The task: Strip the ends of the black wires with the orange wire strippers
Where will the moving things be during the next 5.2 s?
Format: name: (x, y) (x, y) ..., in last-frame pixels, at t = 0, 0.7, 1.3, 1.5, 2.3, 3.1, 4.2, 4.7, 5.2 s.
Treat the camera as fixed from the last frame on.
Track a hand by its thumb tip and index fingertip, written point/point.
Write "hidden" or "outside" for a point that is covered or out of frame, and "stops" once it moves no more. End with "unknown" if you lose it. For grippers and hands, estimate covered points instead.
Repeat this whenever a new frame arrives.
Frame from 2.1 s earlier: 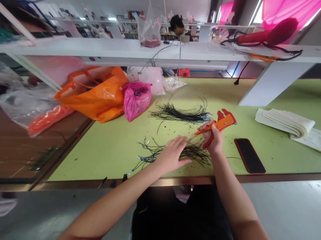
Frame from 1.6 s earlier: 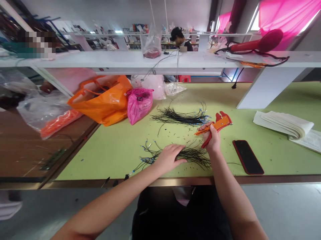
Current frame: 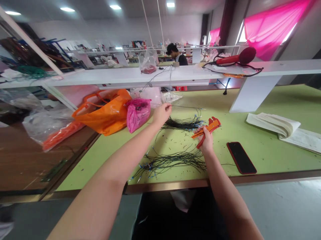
orange wire strippers: (209, 129) (196, 132) (193, 135) (204, 131) (215, 128) (203, 130) (192, 134) (185, 141) (183, 142)
black wire with blue tip: (175, 105) (166, 130) (173, 138) (175, 144) hidden hidden hidden hidden hidden
black wire with blue tip: hidden hidden hidden hidden (183, 127) (166, 114) (165, 143) (152, 142) (152, 143)
left hand: (171, 108)/(172, 107) (162, 135)/(171, 131) (175, 140)/(178, 139) (181, 146)/(183, 148) (182, 130)/(183, 132) (158, 106)/(159, 108) (180, 140)/(182, 139) (168, 136)/(170, 137) (168, 137)/(169, 138)
right hand: (204, 127)/(202, 129) (192, 134)/(189, 133) (184, 138)/(184, 139) (196, 132)/(195, 132) (207, 127)/(207, 128) (197, 130)/(194, 128) (185, 138)/(184, 140) (185, 146)/(180, 152) (183, 147)/(180, 154)

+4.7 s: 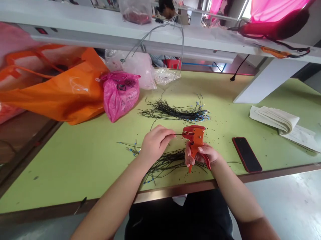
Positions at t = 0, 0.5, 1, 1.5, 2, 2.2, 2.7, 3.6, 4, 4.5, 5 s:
orange wire strippers: (197, 141) (194, 143) (194, 143) (192, 143) (193, 142) (187, 146) (184, 144) (185, 144) (192, 139) (205, 132) (195, 139)
black wire with blue tip: (151, 142) (150, 143) (150, 143) (147, 143) (153, 138) (148, 146) (144, 142) (149, 133) (151, 139) (154, 141) (149, 136)
left hand: (173, 134)/(175, 134) (173, 134)/(174, 135) (174, 134)/(175, 135) (169, 131)/(172, 135) (192, 149)/(194, 145) (195, 152)/(195, 147) (190, 148)/(192, 147) (157, 129)/(159, 123) (176, 137)/(177, 134) (179, 144)/(180, 143) (162, 132)/(171, 131)
right hand: (199, 149)/(190, 155) (196, 150)/(189, 156) (195, 151)/(191, 155) (190, 152)/(188, 156) (192, 150)/(191, 157) (189, 161)/(190, 167) (185, 159)/(176, 165) (184, 160)/(177, 162) (191, 152)/(183, 156) (203, 143)/(194, 147) (198, 148)/(188, 155)

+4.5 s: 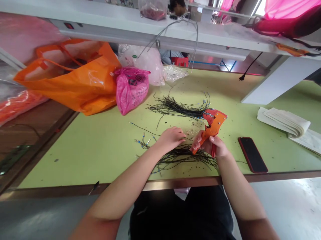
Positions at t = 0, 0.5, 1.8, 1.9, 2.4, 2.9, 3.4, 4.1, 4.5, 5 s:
orange wire strippers: (213, 128) (202, 135) (199, 135) (198, 134) (198, 135) (199, 135) (198, 136) (198, 134) (198, 133) (224, 129)
black wire with blue tip: (160, 135) (158, 129) (157, 130) (157, 130) (157, 132) (157, 132) (157, 132) (156, 132) (157, 130) (149, 129)
left hand: (184, 140)/(185, 139) (170, 126)/(179, 126) (171, 127)/(179, 126) (172, 127)/(179, 126) (174, 125)/(180, 127) (175, 126)/(180, 127) (175, 126)/(180, 126) (176, 126)/(180, 128) (168, 125)/(177, 126) (160, 119)/(166, 119)
right hand: (210, 138)/(200, 142) (205, 143)/(194, 150) (199, 144)/(193, 152) (198, 144)/(193, 151) (199, 145)/(192, 152) (197, 144)/(193, 152) (197, 146)/(191, 152) (195, 141)/(195, 151) (198, 141)/(195, 151) (227, 135)/(214, 142)

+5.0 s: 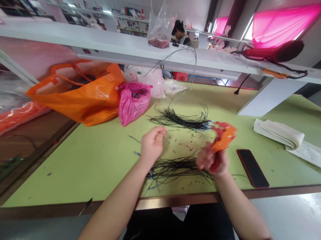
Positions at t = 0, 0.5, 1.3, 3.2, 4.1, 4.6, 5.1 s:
orange wire strippers: (222, 141) (203, 145) (201, 147) (236, 141) (196, 143) stops
black wire with blue tip: (149, 141) (163, 143) (161, 143) hidden (162, 146) stops
left hand: (161, 131)/(166, 131) (177, 140)/(182, 140) (175, 138)/(179, 140) unknown
right hand: (225, 148)/(213, 155) (207, 157)/(192, 158) (206, 157)/(193, 163) (241, 148)/(223, 155) (199, 150)/(187, 152) stops

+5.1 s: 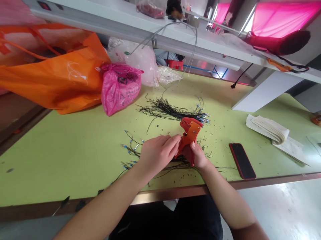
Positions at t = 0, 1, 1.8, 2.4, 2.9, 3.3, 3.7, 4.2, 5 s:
orange wire strippers: (190, 136) (193, 136) (228, 127) (235, 131) (230, 129) (230, 128) (230, 128) (227, 128) (199, 130)
black wire with blue tip: (153, 142) (156, 145) (167, 151) (172, 155) hidden hidden hidden hidden hidden
black wire with blue tip: hidden hidden hidden hidden hidden hidden (172, 111) (175, 94) (157, 114)
left hand: (176, 139)/(179, 139) (179, 143)/(182, 141) (182, 149)/(183, 153) (191, 165)/(195, 156) (177, 169)/(176, 156) (164, 128)/(162, 124) (171, 115)/(171, 117) (170, 98)/(172, 96) (158, 104)/(160, 109)
right hand: (191, 143)/(180, 147) (194, 146)/(184, 153) (228, 130)/(212, 132) (234, 129)/(220, 132) (227, 128)/(216, 132) (226, 129)/(215, 131) (227, 127)/(217, 129) (223, 128)/(213, 129) (198, 134)/(189, 136)

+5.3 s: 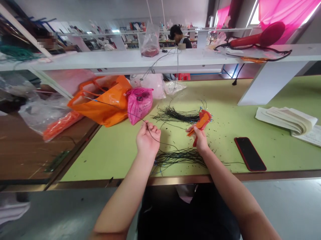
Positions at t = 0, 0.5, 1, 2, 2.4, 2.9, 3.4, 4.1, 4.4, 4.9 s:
orange wire strippers: (201, 124) (192, 129) (189, 132) (190, 134) (193, 133) (192, 133) (190, 131) (188, 137) stops
black wire with blue tip: (142, 120) (142, 126) (168, 136) (160, 136) (161, 136) (161, 136) (163, 140) (159, 138) stops
left hand: (146, 121)/(145, 123) (149, 126)/(150, 128) (186, 147)/(188, 138) (166, 134)/(174, 131) (167, 134)/(175, 132) (168, 135)/(175, 132) (173, 140)/(181, 134) (167, 134)/(172, 135) stops
right hand: (193, 128)/(191, 129) (185, 140)/(183, 136) (183, 145)/(183, 143) (195, 139)/(187, 150) (198, 137)/(190, 147) (195, 137)/(188, 146) (191, 137)/(183, 142) (193, 142)/(185, 152) stops

